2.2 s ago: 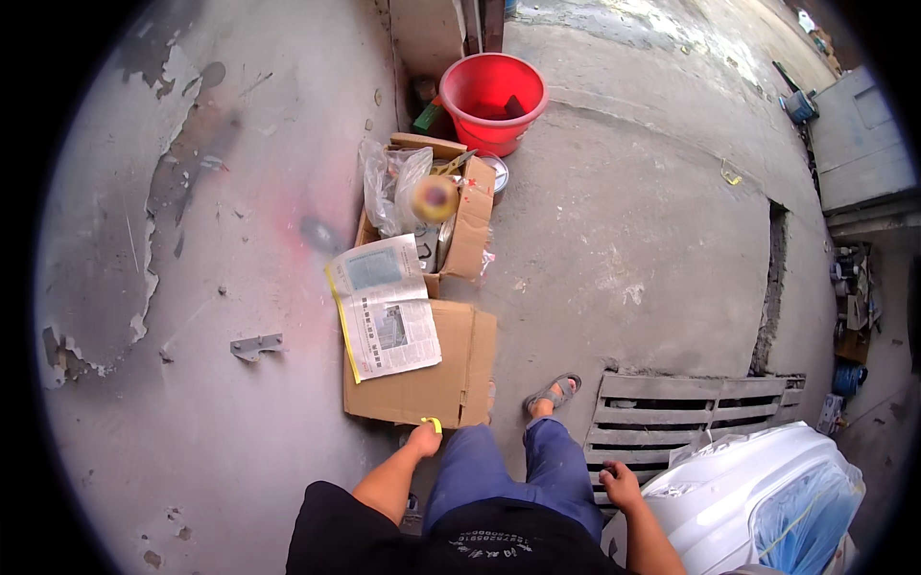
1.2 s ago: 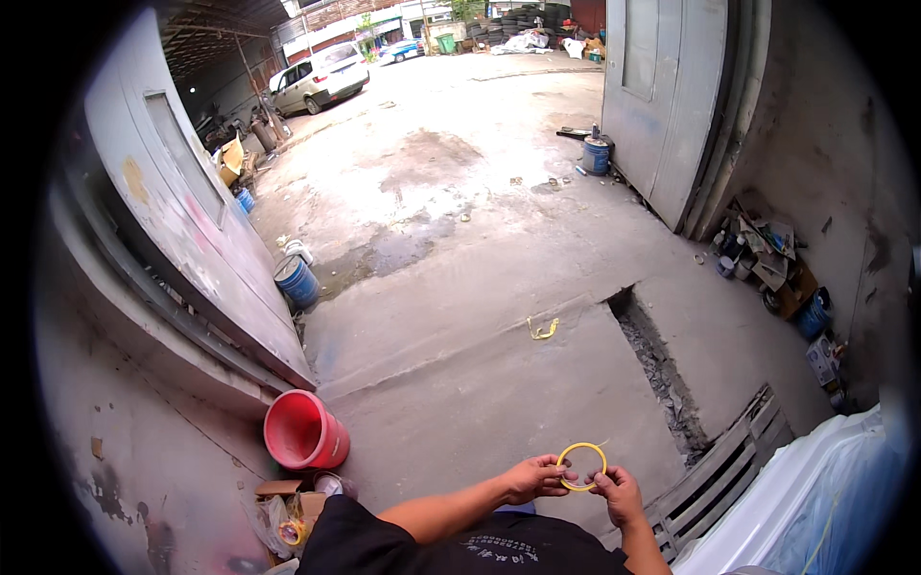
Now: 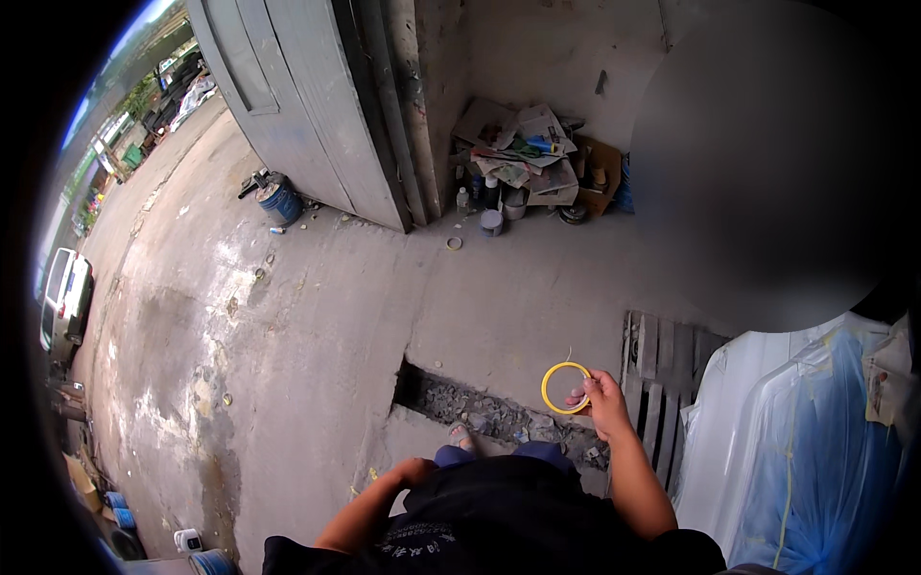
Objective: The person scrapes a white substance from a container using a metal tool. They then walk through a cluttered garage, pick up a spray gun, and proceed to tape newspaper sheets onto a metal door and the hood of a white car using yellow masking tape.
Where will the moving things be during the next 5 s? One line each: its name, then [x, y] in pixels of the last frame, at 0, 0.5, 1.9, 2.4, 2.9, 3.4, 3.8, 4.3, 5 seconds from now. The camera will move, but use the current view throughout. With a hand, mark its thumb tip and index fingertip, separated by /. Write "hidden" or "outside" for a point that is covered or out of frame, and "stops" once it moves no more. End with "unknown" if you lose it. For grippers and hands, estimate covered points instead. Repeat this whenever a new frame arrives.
yellow masking tape roll: [567, 388] [608, 284] [617, 202] [612, 199] [606, 197] [603, 200] [605, 196] [607, 186] [572, 88]
newspaper sheet with green photo: [485, 124] [485, 124] [485, 124] [485, 126] [485, 128] [481, 135] [476, 145] [488, 100] [539, 67]
left hand: [437, 482]/[438, 473] [455, 352]/[451, 353] [509, 132]/[504, 129] [507, 137]/[504, 139] [514, 139]/[514, 139] [484, 135]/[475, 135] [455, 146]/[448, 152] [487, 94]/[485, 98] [528, 41]/[523, 49]
right hand: [588, 380]/[582, 376] [596, 269]/[598, 271] [603, 205]/[605, 209] [599, 201]/[601, 204] [595, 199]/[597, 202] [592, 202]/[594, 205] [594, 199]/[595, 202] [595, 185]/[596, 190] [561, 82]/[561, 78]

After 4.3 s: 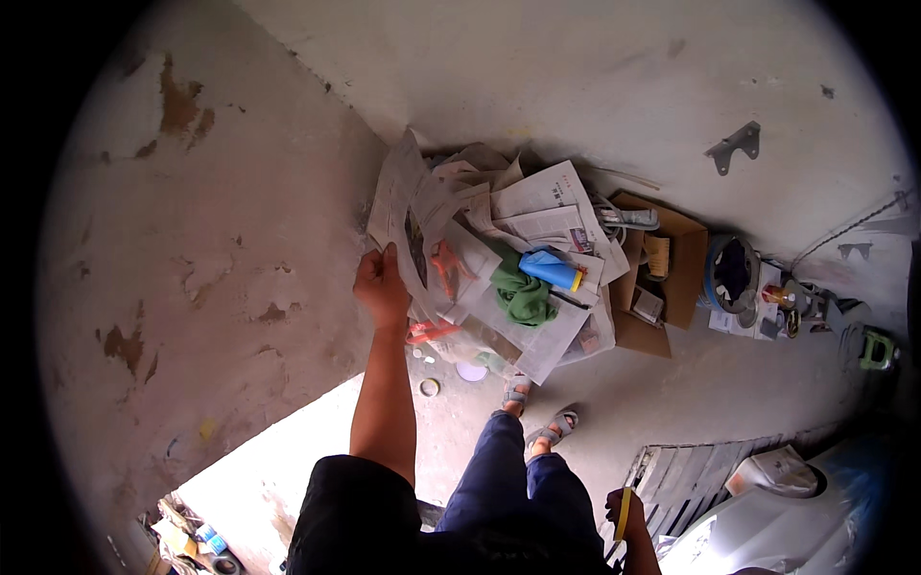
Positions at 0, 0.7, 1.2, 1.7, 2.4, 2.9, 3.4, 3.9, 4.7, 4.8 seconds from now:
yellow masking tape roll: [623, 515] [591, 568] outside [836, 552] outside [748, 551] [842, 418] [729, 570] outside outside
newspaper sheet with green photo: [407, 223] [506, 472] outside [640, 543] outside [713, 521] [789, 524] outside outside outside
newspaper sheet with orange flower photo: hidden hidden hidden hidden hidden hidden [309, 351] [202, 455] outside outside
left hand: [389, 248]/[389, 261] [388, 472]/[385, 471] [326, 545]/[286, 530] outside outside outside/[452, 546] unknown
right hand: [612, 496]/[610, 501] [568, 548]/[577, 537] unknown

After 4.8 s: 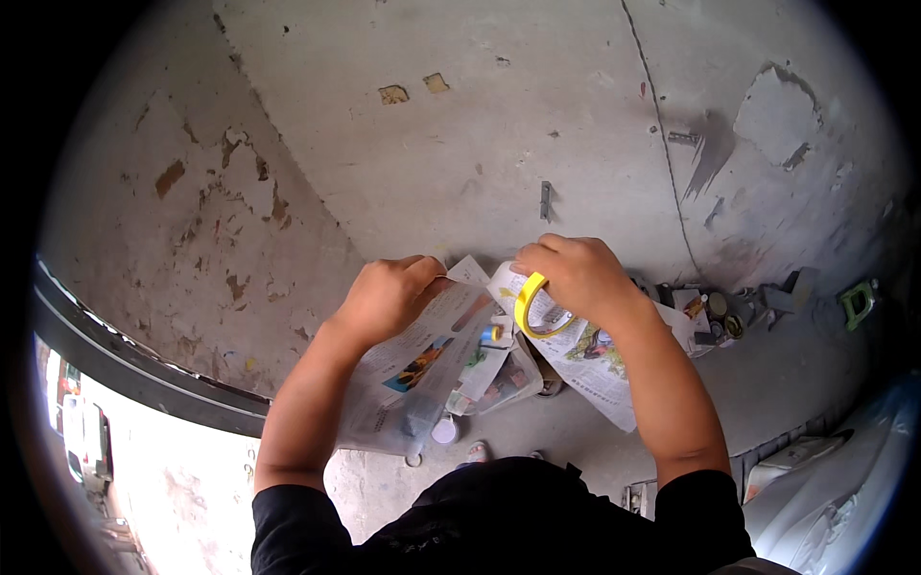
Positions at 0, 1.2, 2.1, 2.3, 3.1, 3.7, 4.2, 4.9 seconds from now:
yellow masking tape roll: [544, 306] [676, 373] [559, 286] [679, 332] [481, 208] [377, 276] [357, 326] [353, 336]
newspaper sheet with green photo: [597, 345] [565, 367] [521, 286] [482, 275] [353, 252] [301, 346] [222, 333] [220, 242]
newspaper sheet with orange flower photo: [412, 367] [394, 318] [479, 241] stops
left hand: [441, 284]/[429, 278] [341, 255]/[336, 257] [501, 306]/[504, 304] [400, 307]/[408, 294] [289, 447]/[272, 462] [213, 335]/[214, 340] [166, 265]/[164, 266] [187, 161]/[187, 157]
right hand: [536, 271]/[533, 263] [687, 349]/[686, 348] [563, 256]/[566, 232] [672, 269]/[678, 244] [444, 194]/[448, 192] [345, 276]/[344, 272] [332, 326]/[336, 328] [344, 320]/[347, 321]

